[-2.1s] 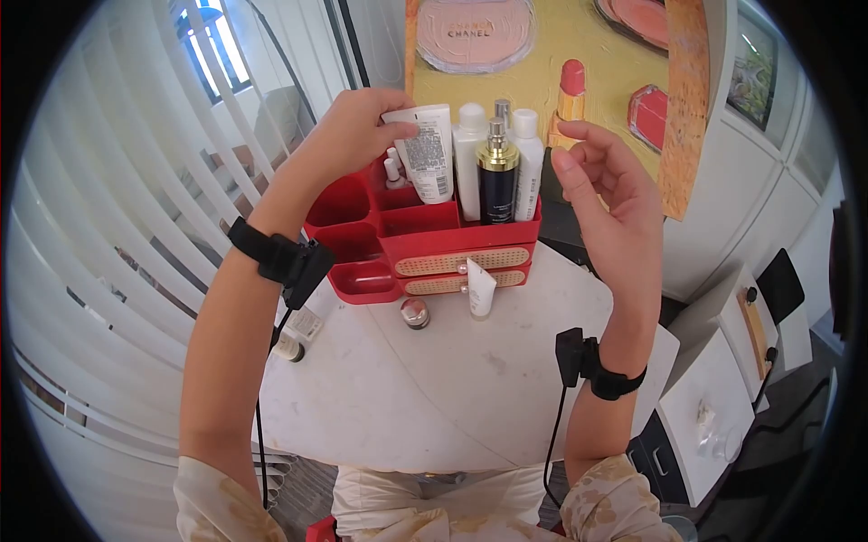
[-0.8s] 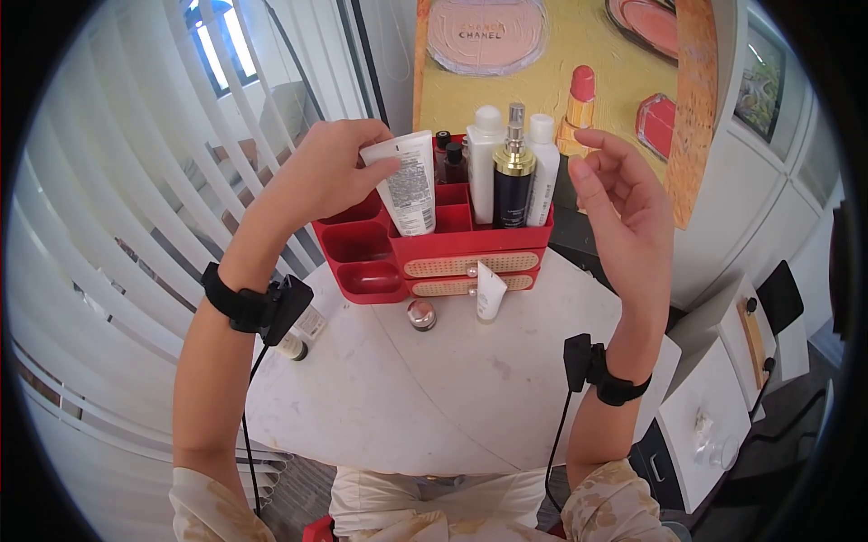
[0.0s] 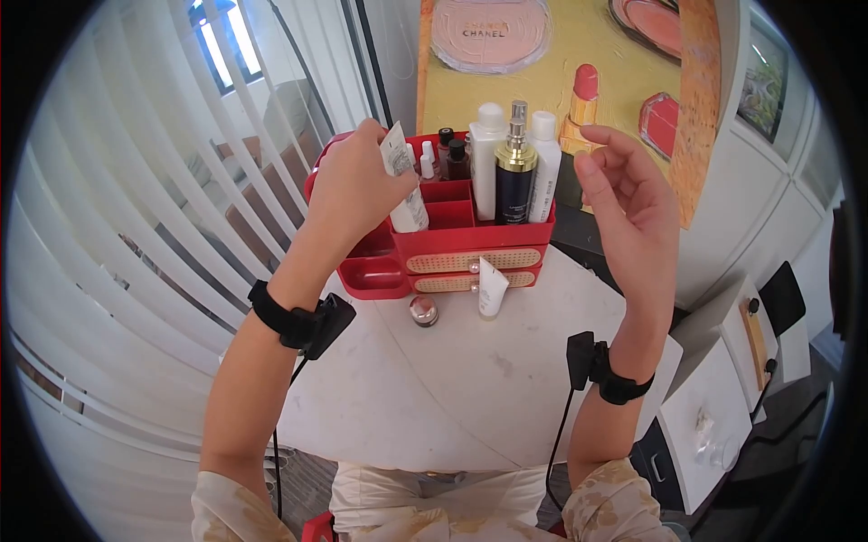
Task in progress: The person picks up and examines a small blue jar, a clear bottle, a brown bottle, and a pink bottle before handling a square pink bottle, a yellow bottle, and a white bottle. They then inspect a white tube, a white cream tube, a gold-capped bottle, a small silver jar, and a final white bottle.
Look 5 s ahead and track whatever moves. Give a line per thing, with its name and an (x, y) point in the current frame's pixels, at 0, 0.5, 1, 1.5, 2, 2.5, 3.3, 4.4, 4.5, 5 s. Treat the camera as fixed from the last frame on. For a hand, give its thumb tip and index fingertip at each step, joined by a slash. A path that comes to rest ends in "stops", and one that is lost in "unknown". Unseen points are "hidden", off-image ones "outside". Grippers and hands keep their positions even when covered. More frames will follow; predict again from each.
large white cream tube: (406, 186) (401, 186) (401, 186) (401, 186) (399, 189) (417, 159) (444, 380) stops
small white tube with gold cap: (491, 287) (491, 287) (477, 285) (474, 287) stops
dark spray bottle with cream label: (275, 330) (275, 330) (275, 330) (275, 330) (275, 330) (275, 330) (275, 330) (244, 283) (270, 215) (388, 170)
left hand: (413, 174)/(383, 147) (310, 180)/(312, 184) (325, 237)/(340, 245) (339, 249)/(349, 256) (332, 251)/(344, 258) (328, 250)/(344, 261) (352, 249)/(364, 262) (348, 250)/(364, 260) (346, 248)/(362, 260) (341, 248)/(356, 262)
right hand: (581, 161)/(584, 140) (532, 220)/(536, 211) (482, 288)/(491, 268) (479, 278)/(488, 263) (378, 210)/(407, 155) (375, 198)/(424, 111) (453, 405)/(448, 359) (238, 281)/(236, 256) (261, 200)/(266, 169) (372, 154)/(395, 132)

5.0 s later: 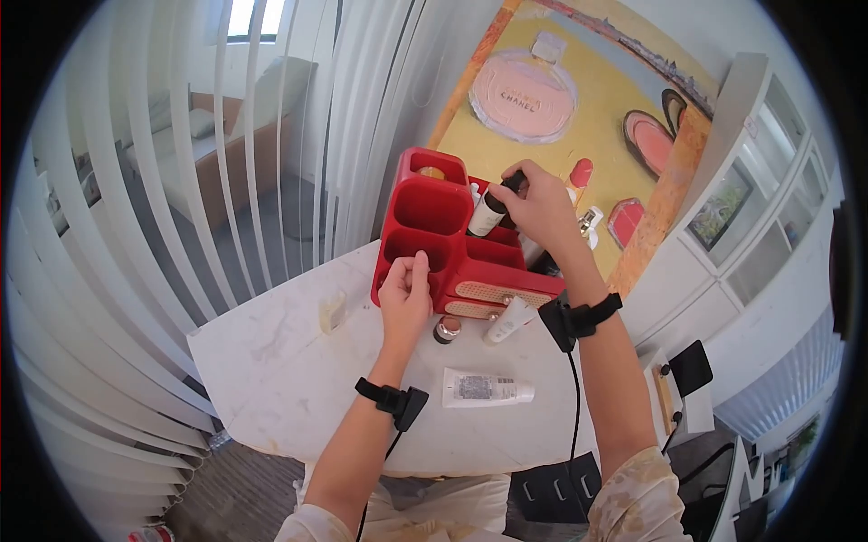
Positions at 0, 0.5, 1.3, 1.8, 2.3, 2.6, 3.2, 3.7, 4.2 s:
small white tube with gold cap: (511, 320) (511, 320) (521, 300) (522, 209) (504, 216) stops
small silver jar: (448, 328) (448, 328) (448, 328) (448, 328) (448, 328) (448, 328) (444, 331) (466, 318) (516, 241)
left hand: (421, 255)/(427, 273) (422, 254)/(427, 271) (420, 255)/(426, 272) (421, 256)/(428, 273) (423, 256)/(428, 273) (423, 259)/(430, 275) (403, 252)/(414, 270) stops
right hand: (494, 189)/(512, 180) (485, 187)/(497, 181) (540, 292)/(543, 290) (536, 197)/(546, 199) (515, 198)/(525, 205) (527, 172)/(538, 167) (448, 339)/(440, 320) (472, 334)/(470, 310) (514, 251)/(524, 232)

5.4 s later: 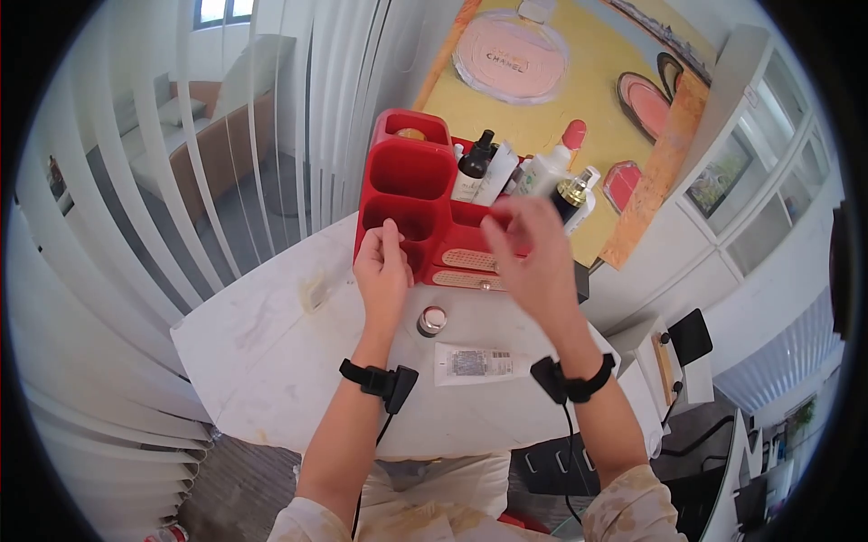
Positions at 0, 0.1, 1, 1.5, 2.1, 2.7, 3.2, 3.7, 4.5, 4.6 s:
small white tube with gold cap: (496, 173) (496, 173) (514, 267) (495, 307) (502, 314) stops
small silver jar: (431, 321) (431, 321) (431, 321) (431, 321) (431, 321) (446, 320) (505, 184) (488, 199) stops
left hand: (389, 222)/(402, 243) (390, 222)/(402, 243) (389, 221)/(400, 242) (392, 221)/(403, 242) (426, 260)/(408, 259) (462, 332)/(468, 315) (516, 196)/(523, 183) (493, 201)/(502, 198) (481, 194)/(493, 198) (485, 194)/(498, 199)
right hand: (486, 230)/(495, 206) (503, 192)/(514, 170) (538, 254)/(536, 225) (520, 296)/(515, 278) (624, 222)/(619, 209) (690, 233)/(680, 219) (714, 256)/(706, 237) (715, 260)/(709, 240) (710, 256)/(705, 236) (710, 256)/(705, 235)

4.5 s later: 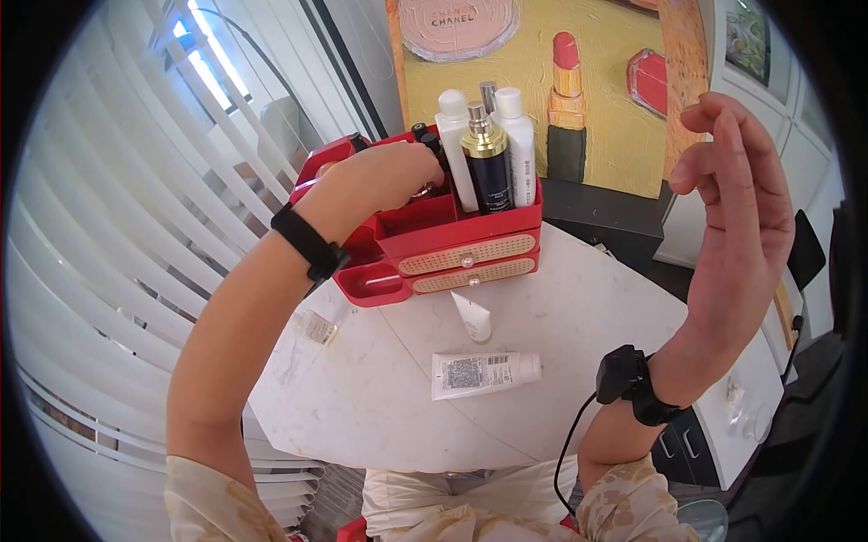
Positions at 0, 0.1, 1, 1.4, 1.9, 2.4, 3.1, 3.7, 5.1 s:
large white cream tube: (483, 373) (483, 373) (483, 373) (483, 373) (483, 373) (483, 373) (491, 372) (487, 397) (413, 176)
small silver jar: (423, 190) (423, 190) (428, 191) (418, 178) (392, 223) stops
left hand: (402, 192)/(431, 186) (403, 192)/(432, 185) (414, 187)/(438, 188) (396, 185)/(420, 161) (378, 227)/(392, 218) (372, 233)/(402, 230) (468, 411)/(472, 360) (433, 412)/(453, 390) (410, 160)/(399, 140)
right hand: (725, 139)/(699, 97) (723, 138)/(697, 96) (730, 141)/(701, 100) (728, 144)/(700, 99) (720, 142)/(693, 96) (727, 148)/(700, 97) (703, 140)/(675, 90) (685, 136)/(662, 92) (712, 142)/(683, 96)

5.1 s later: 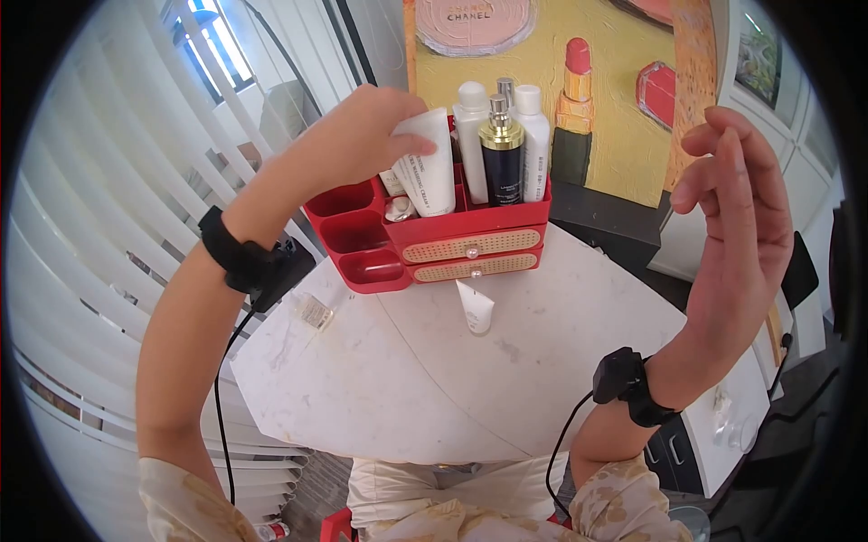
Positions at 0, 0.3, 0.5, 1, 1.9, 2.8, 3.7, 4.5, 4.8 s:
large white cream tube: (429, 163) (426, 153) (386, 139) (409, 343) stops
small white tube with gold cap: (476, 306) (476, 306) (476, 306) (476, 306) (476, 306) (476, 306) (476, 306) (434, 166) (438, 142)
small square clear glass bottle: (312, 310) (312, 310) (312, 310) (312, 310) (310, 305) (434, 167) hidden hidden (429, 173)
left hand: (428, 146)/(418, 126) (423, 122)/(403, 105) (382, 115)/(357, 102) (407, 343)/(387, 331) (309, 312)/(308, 293) (428, 166)/(436, 143) (447, 167)/(429, 141) (414, 142)/(406, 131) (428, 120)/(420, 108)
right hand: (727, 153)/(703, 109) (715, 145)/(691, 107) (709, 146)/(683, 103) (498, 272)/(487, 229) (499, 283)/(491, 239) (513, 275)/(515, 231) (519, 278)/(514, 232) (545, 268)/(544, 222) (549, 269)/(551, 217)

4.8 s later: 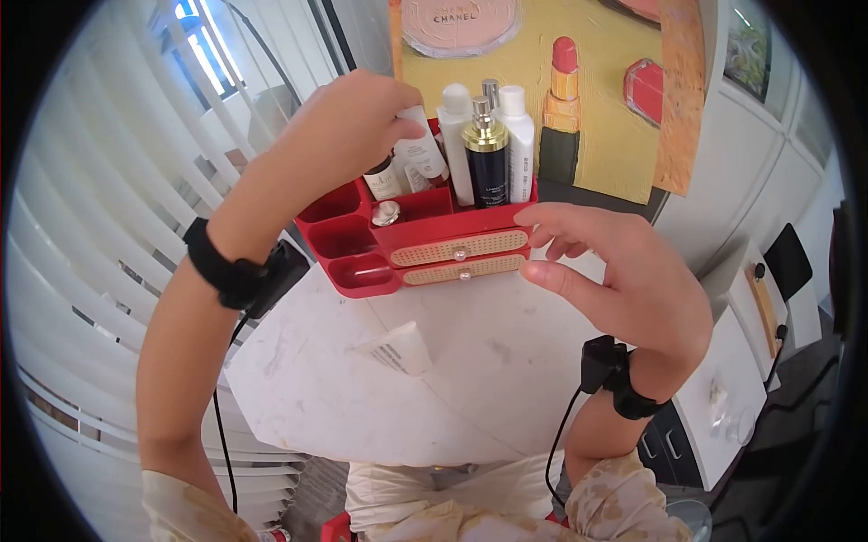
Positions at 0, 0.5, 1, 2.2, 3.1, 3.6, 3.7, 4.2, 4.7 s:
large white cream tube: (399, 350) (399, 350) (399, 350) (399, 350) (395, 157) (409, 166) stops
small white tube with gold cap: (422, 146) (426, 143) (399, 165) (511, 208) (592, 139) (576, 138) (572, 137) (558, 141) (442, 252)
left hand: (411, 125)/(403, 112) (425, 111)/(418, 107) (388, 133)/(380, 126) (444, 267)/(434, 187) (379, 142)/(364, 133) (401, 150)/(389, 132) (401, 149)/(388, 130) (346, 176)/(336, 169) (310, 234)/(338, 244)
right hand: (534, 272)/(535, 220) (533, 272)/(530, 220) (526, 275)/(518, 220) (505, 232)/(501, 158) (586, 134)/(603, 106) (565, 129)/(591, 92) (560, 134)/(582, 103) (544, 138)/(569, 112) (435, 241)/(448, 227)

